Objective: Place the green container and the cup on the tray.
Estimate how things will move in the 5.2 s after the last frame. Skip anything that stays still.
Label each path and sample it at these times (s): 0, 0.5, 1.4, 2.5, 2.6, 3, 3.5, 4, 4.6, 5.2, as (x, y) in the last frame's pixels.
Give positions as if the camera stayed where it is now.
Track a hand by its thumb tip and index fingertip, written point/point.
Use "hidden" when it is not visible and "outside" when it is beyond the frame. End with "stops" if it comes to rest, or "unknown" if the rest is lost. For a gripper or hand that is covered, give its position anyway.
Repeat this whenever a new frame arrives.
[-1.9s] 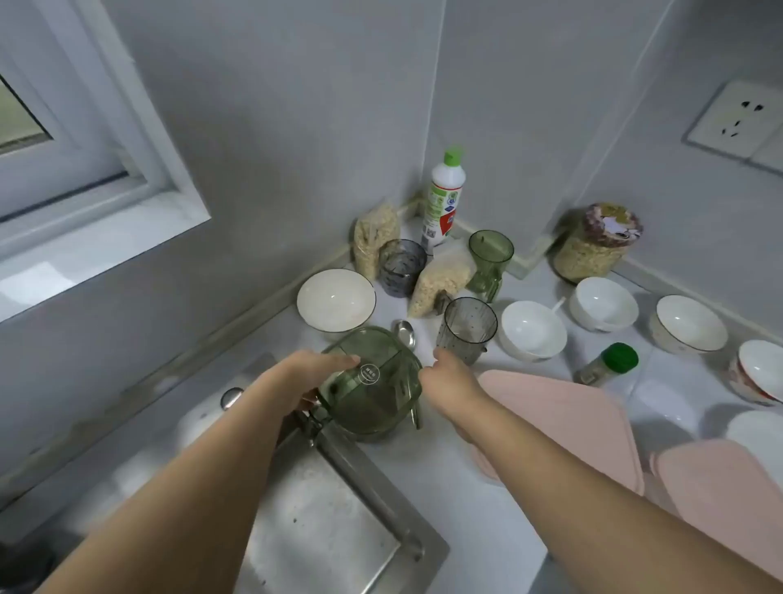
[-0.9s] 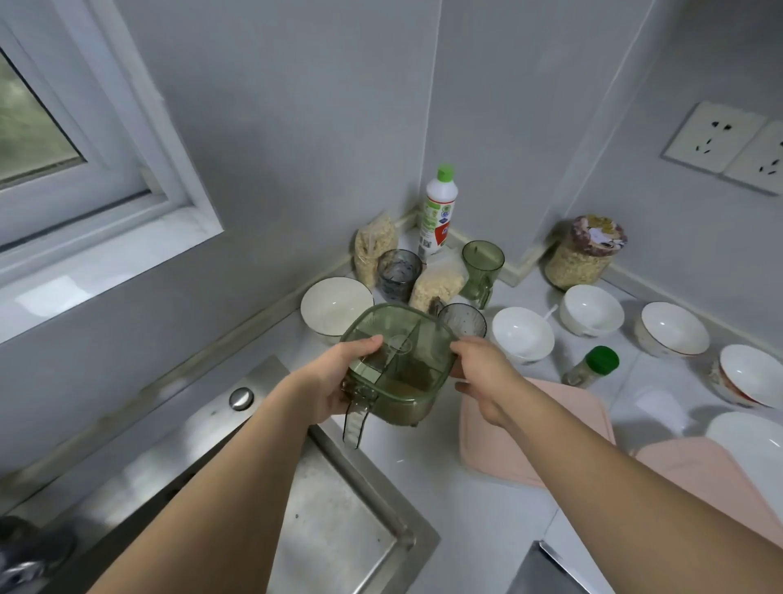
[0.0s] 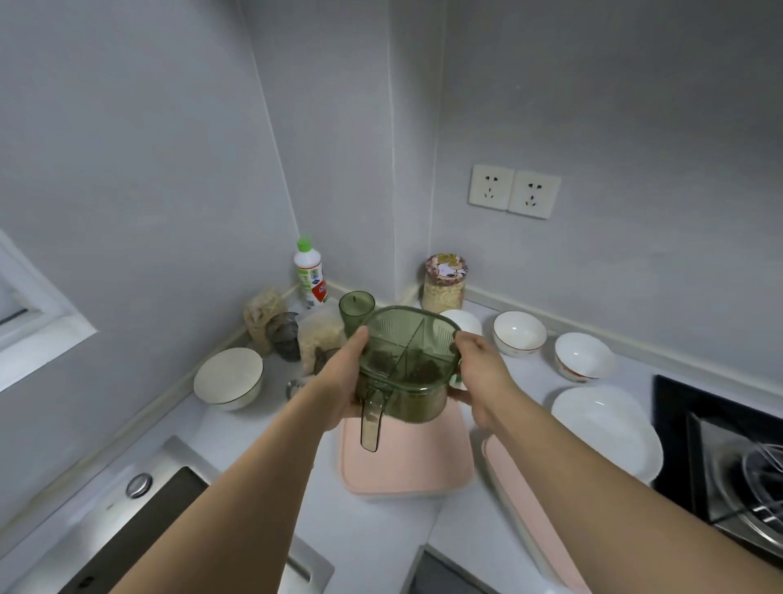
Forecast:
green lidded seasoning container: (409, 363) (535, 370) outside outside outside outside outside outside outside outside
left hand: (364, 329)/(389, 356) (487, 320)/(500, 353) outside outside outside outside outside outside outside outside
right hand: (461, 335)/(447, 336) (598, 355)/(579, 351) unknown

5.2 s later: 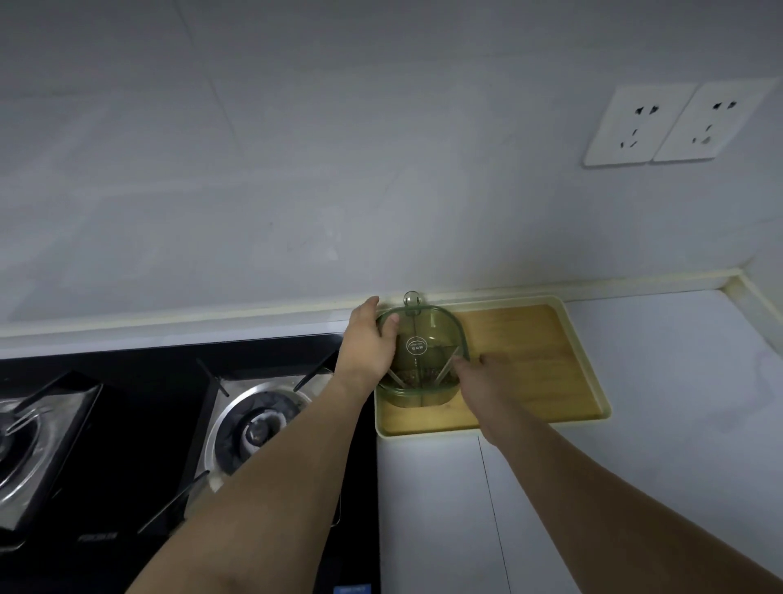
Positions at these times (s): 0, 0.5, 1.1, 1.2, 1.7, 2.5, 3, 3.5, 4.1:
left hand: (393, 314)/(376, 296) (213, 445)/(187, 394) unknown
right hand: (457, 353)/(465, 360) (340, 427)/(358, 359) outside outside outside outside outside outside outside

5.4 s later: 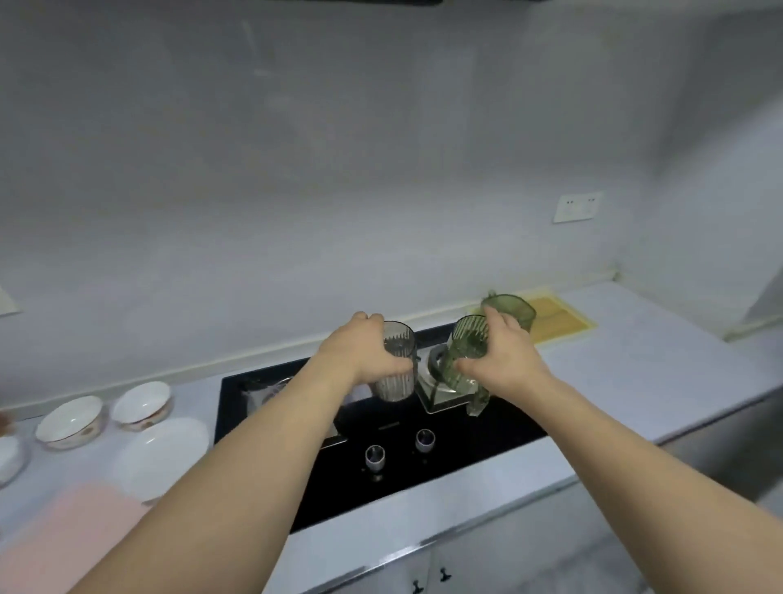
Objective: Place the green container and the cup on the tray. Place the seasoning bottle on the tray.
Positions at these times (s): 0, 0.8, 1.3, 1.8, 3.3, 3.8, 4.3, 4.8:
gray ribbed mug: (394, 361) (572, 311) (620, 276) (576, 265) (545, 285) (545, 291) (545, 291) hidden
green ribbed mug: (467, 354) (623, 322) (643, 289) (591, 279) (549, 295) (556, 289) (556, 289) hidden
left hand: (414, 362)/(384, 320) (597, 304)/(556, 281) (636, 255)/(583, 261) (590, 261)/(562, 246) (556, 286)/(534, 271) (553, 270)/(535, 259) (513, 305)/(481, 291) (325, 519)/(245, 516)
right hand: (455, 361)/(486, 303) (635, 314)/(649, 278) (664, 279)/(668, 249) (608, 270)/(605, 246) (559, 288)/(558, 266) (576, 285)/(571, 264) (543, 313)/(521, 280) (393, 477)/(345, 418)

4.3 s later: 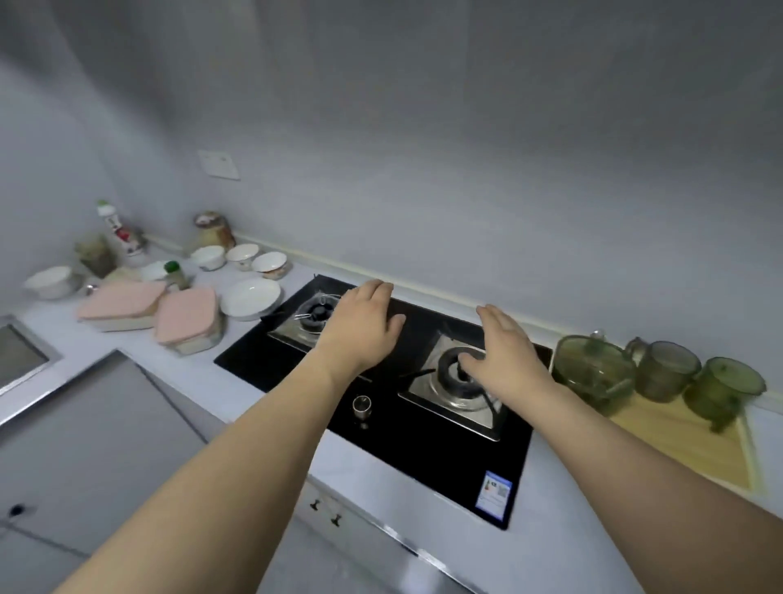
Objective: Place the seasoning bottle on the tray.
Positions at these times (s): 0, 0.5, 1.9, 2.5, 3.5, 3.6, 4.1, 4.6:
dark gray glass tumbler: (100, 262) (100, 262) (100, 262) (97, 265) (126, 258) (136, 257) (145, 267) (157, 249)
left hand: (401, 312)/(386, 281) (58, 323)/(45, 296) outside (71, 254)/(82, 236) (100, 247)/(106, 231) (107, 248)/(113, 232) (118, 258)/(126, 240) (125, 243)/(133, 224)
right hand: (462, 350)/(479, 300) (133, 346)/(151, 295) (58, 237)/(73, 217) (85, 250)/(100, 241) (131, 251)/(152, 246) (135, 258)/(155, 251) (159, 270)/(167, 268) (156, 253)/(165, 248)

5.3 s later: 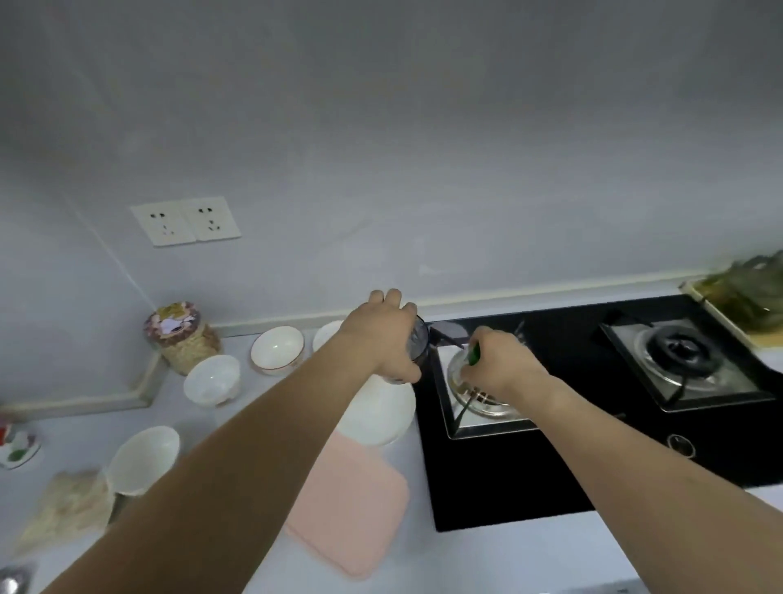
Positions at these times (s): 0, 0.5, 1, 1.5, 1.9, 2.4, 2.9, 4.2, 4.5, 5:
dark gray glass tumbler: (411, 347) (678, 372) outside outside outside outside outside outside stops
green-capped seasoning bottle: (470, 364) outside outside outside outside outside outside outside outside outside
left hand: (414, 370)/(407, 322) (723, 405)/(693, 333) outside outside outside outside outside outside outside outside
right hand: (465, 370)/(473, 357) (776, 423)/(782, 399) outside outside outside outside outside outside outside outside

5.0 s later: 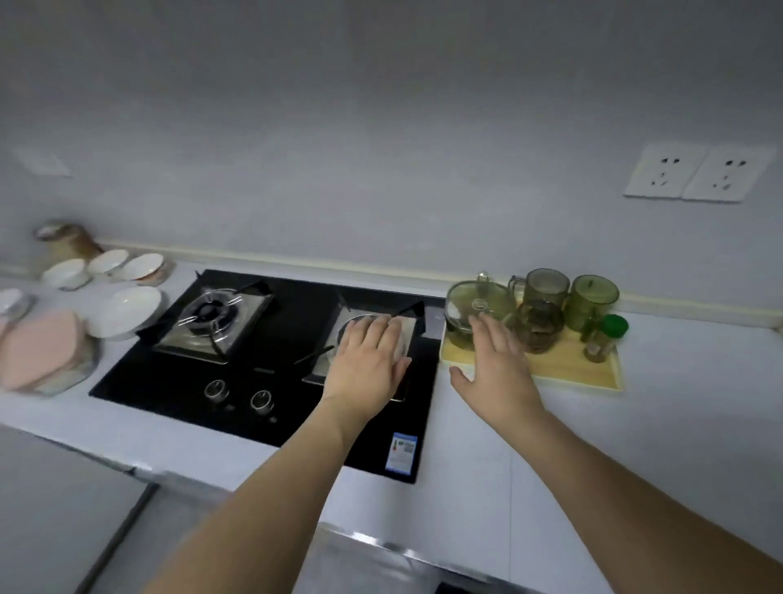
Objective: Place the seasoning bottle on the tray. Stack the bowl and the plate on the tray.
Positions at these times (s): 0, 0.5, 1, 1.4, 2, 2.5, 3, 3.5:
white plate: (124, 311) (124, 311) (124, 311) (124, 311) (124, 311) (122, 321) (141, 325) (126, 310)
left hand: (405, 355)/(389, 328) (86, 431)/(56, 392) outside outside outside outside (2, 305)/(13, 298) (0, 316)/(6, 312)
right hand: (451, 363)/(471, 312) (146, 430)/(157, 366) outside outside (30, 313)/(68, 307) (78, 323)/(99, 330) (92, 338)/(109, 339) (77, 325)/(80, 324)

